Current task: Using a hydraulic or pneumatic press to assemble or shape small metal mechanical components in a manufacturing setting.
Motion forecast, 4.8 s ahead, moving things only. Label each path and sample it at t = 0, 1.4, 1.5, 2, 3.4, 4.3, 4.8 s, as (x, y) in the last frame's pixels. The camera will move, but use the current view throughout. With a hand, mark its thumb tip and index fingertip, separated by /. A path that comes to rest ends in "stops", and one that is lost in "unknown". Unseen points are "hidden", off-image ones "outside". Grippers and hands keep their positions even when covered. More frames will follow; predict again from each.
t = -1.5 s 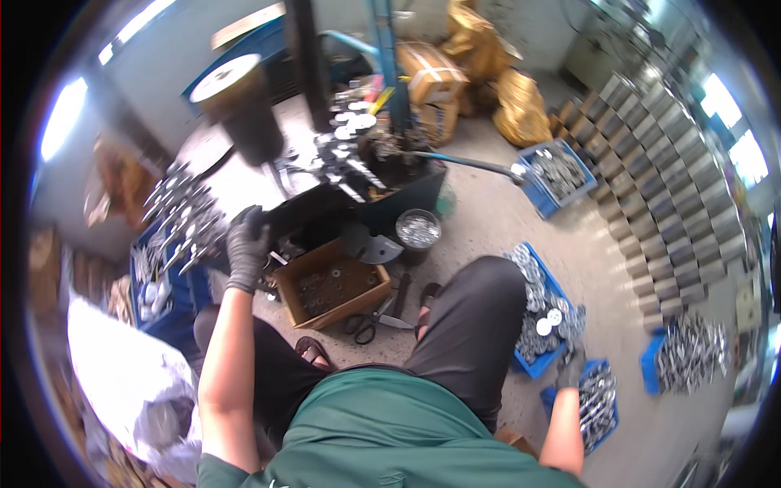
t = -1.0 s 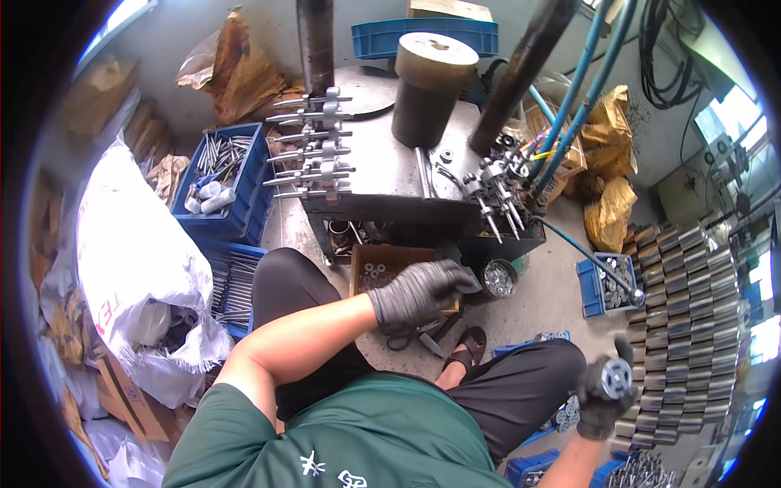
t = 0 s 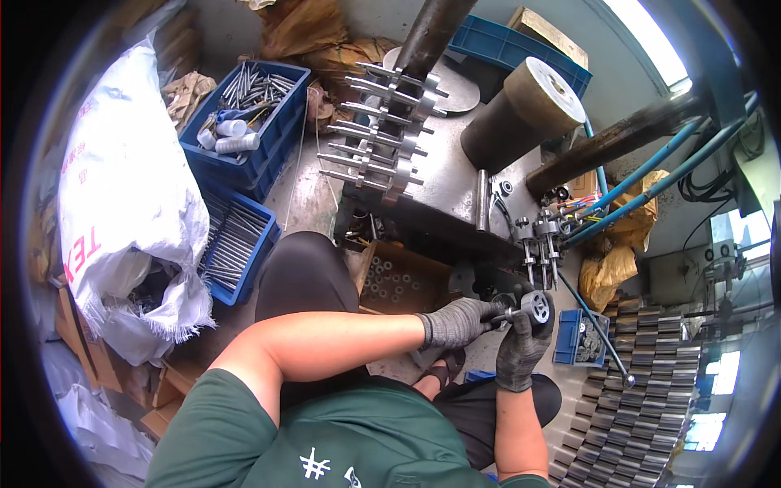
perforated round metal rotor: (538, 309) (577, 98) (568, 88) stops
steel shaft with collar: (504, 317) (486, 267) (485, 260) (484, 257) (551, 52) (557, 53) (562, 57)
steel pressing tube: (482, 200) (484, 201) (484, 201) (489, 199) outside (575, 5) (586, 10)
blue press lever with ball knob: (596, 323) (596, 323) (596, 323) (596, 323) (613, 278) (592, 317) (590, 316)
left hand: (493, 328)/(500, 319) (492, 272)/(492, 269) (492, 263)/(493, 263) (491, 260)/(489, 251) (558, 42)/(563, 27) (565, 55)/(563, 42) (571, 63)/(562, 60)
right hand: (517, 314)/(542, 289) (577, 108)/(591, 98) (567, 90)/(582, 84) (601, 145)/(603, 140) (664, 237)/(657, 254) (603, 354)/(608, 338) (599, 361)/(601, 342)

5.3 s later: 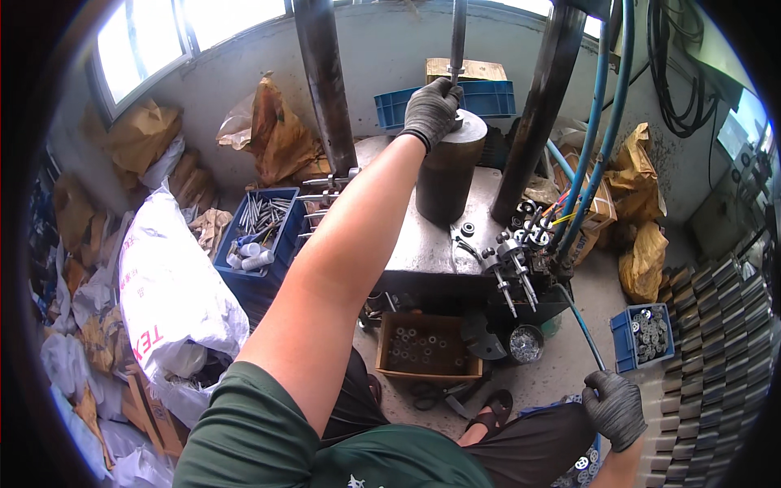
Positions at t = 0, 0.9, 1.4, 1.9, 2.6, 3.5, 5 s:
steel shaft with collar: (454, 88) (455, 89) (453, 91) (451, 93) (456, 92) (454, 92) (453, 104)
steel pressing tube: (459, 33) (458, 35) (457, 44) (453, 53) (458, 56) (456, 54) (456, 61)
blue press lever with ball knob: (585, 331) (585, 331) (584, 328) (605, 292) (587, 328) stops
right hand: (587, 392)/(589, 382) (588, 387)/(596, 388) (590, 385)/(598, 388) (656, 256)/(658, 231) (598, 381)/(596, 367) (600, 380)/(598, 363) (595, 386)/(594, 370)

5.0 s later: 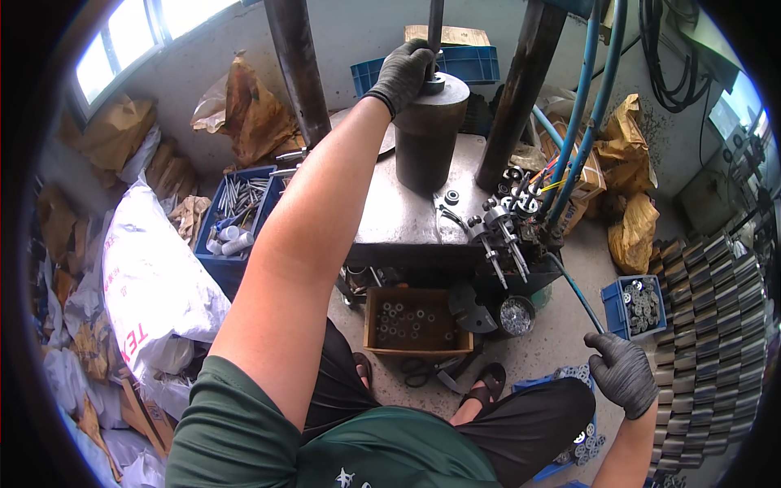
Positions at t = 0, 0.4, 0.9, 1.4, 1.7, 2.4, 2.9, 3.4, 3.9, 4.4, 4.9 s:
perforated round metal rotor: (434, 85) (434, 85) (434, 85) (434, 85) (434, 85) (439, 250) (423, 280) (458, 332) (466, 312) (453, 322) (435, 318)
steel shaft with collar: (433, 68) (434, 69) (432, 69) (433, 71) (430, 68) (435, 230) (425, 262) (454, 301) (448, 295) (443, 299) (417, 301)
steel pressing tube: (436, 24) (436, 25) (434, 25) (435, 23) (432, 15) (415, 139) (427, 217) stops
blue press lever with ball knob: (581, 298) (582, 302) (581, 296) (608, 242) (611, 221) (608, 229) (609, 251) (602, 292) stops
left hand: (429, 53)/(438, 51) (429, 54)/(439, 54) (427, 55)/(438, 54) (437, 52)/(441, 55) (437, 51)/(439, 51) (429, 186)/(445, 201) (426, 235)/(433, 248) (463, 309)/(468, 294) (461, 311)/(464, 284) (453, 316)/(456, 288) (387, 267)/(396, 271)
right hand: (591, 361)/(590, 344) (593, 362)/(589, 349) (595, 355)/(591, 340) (654, 177)/(654, 175) (637, 141)/(641, 142) (638, 165)/(644, 159) (644, 205)/(649, 199) (509, 326)/(514, 299) (487, 321)/(467, 307) (476, 303)/(450, 305) (458, 311)/(438, 312)

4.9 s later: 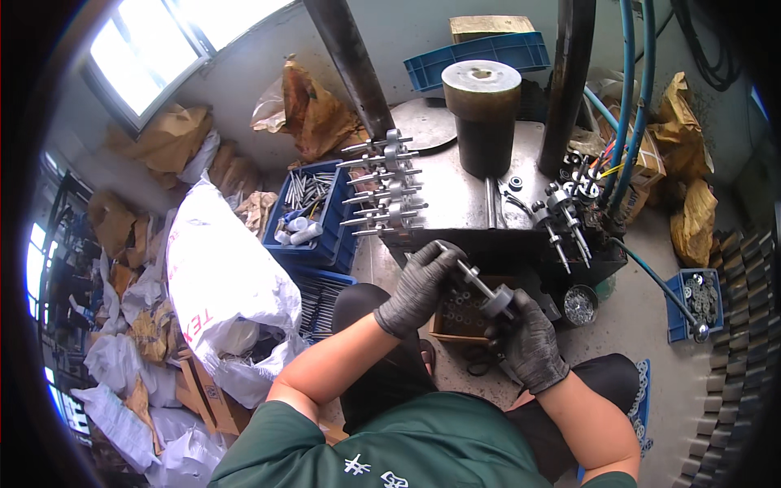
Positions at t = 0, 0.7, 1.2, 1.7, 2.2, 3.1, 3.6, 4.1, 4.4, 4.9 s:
perforated round metal rotor: (497, 301) (389, 181) hidden hidden hidden hidden hidden hidden hidden hidden
steel shaft with collar: (478, 283) (373, 182) hidden hidden hidden hidden hidden hidden hidden hidden
plain steel shaft: hidden hidden hidden hidden hidden (321, 266) (568, 287) (587, 242) (590, 248) (591, 250)
left hand: (450, 250)/(458, 253) (345, 182)/(353, 182) (317, 273)/(320, 274) (338, 340)/(338, 333) (337, 335)/(338, 332) (325, 297)/(331, 292) (485, 326)/(484, 321) (469, 347)/(477, 344) (484, 342)/(489, 336) (492, 324)/(495, 315)
right hand: (518, 293)/(499, 295) (531, 293)/(514, 284) (556, 323)/(548, 301) (554, 340)/(548, 327) (557, 333)/(558, 323) (488, 320)/(482, 307) (560, 278)/(544, 267) (587, 246)/(571, 233) (595, 243)/(573, 229) (592, 248)/(581, 230)

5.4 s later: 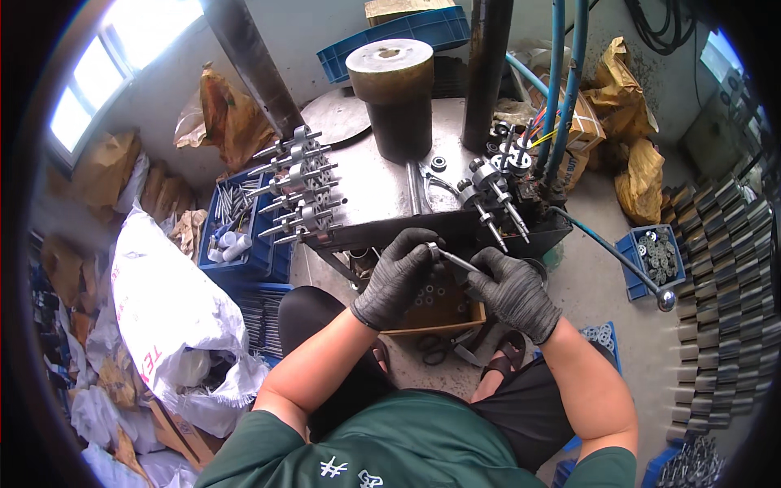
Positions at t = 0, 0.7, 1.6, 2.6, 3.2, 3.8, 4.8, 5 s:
plain steel shaft: (460, 262) (462, 271) (463, 284) (574, 235) (653, 401) (601, 425) hidden hidden
small metal collar ring: (433, 251) (443, 264) (456, 282) (574, 235) hidden hidden hidden hidden
left hand: (429, 248)/(438, 240) (436, 258)/(445, 245) (454, 288)/(459, 270) (442, 332)/(444, 317) (424, 327)/(423, 315) (412, 328)/(410, 318) (407, 328)/(406, 316) (404, 328)/(404, 316)
right hand: (473, 274)/(475, 265) (475, 283)/(475, 274) (471, 293)/(472, 275) (556, 268)/(594, 204) (652, 399)/(650, 394) (600, 429)/(604, 424) (576, 401)/(581, 397) (570, 402)/(574, 400)

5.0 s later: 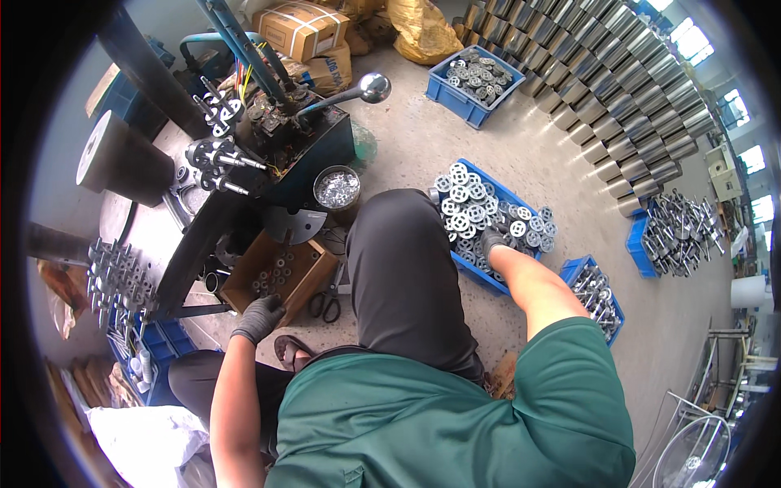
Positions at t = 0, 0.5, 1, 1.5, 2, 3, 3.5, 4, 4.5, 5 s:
plain steel shaft: hidden hidden hidden hidden (534, 264) (515, 182) (460, 202) (376, 236) (271, 283) (262, 280)
perforated round metal rotor: hidden hidden hidden hidden hidden (496, 183) (291, 246) (268, 282) (249, 229) (242, 235)
perforated round metal rotor: hidden hidden hidden hidden hidden hidden (272, 273) (239, 299) (217, 265) (201, 265)
left hand: (284, 310)/(279, 300) (280, 315)/(276, 307) (282, 313)/(278, 305) (287, 309)/(282, 301) (288, 308)/(282, 299) (295, 280)/(293, 265) (304, 285)/(286, 235) (272, 297)/(271, 271) (219, 260)/(219, 258) (242, 266)/(243, 251)
right hand: (497, 251)/(500, 246) (492, 251)/(495, 247) (504, 247)/(502, 243) (503, 241)/(513, 240) (505, 235)/(519, 241) (511, 174)/(513, 181) (282, 251)/(296, 244) (264, 289)/(272, 283) (243, 217)/(232, 217) (250, 261)/(233, 203)

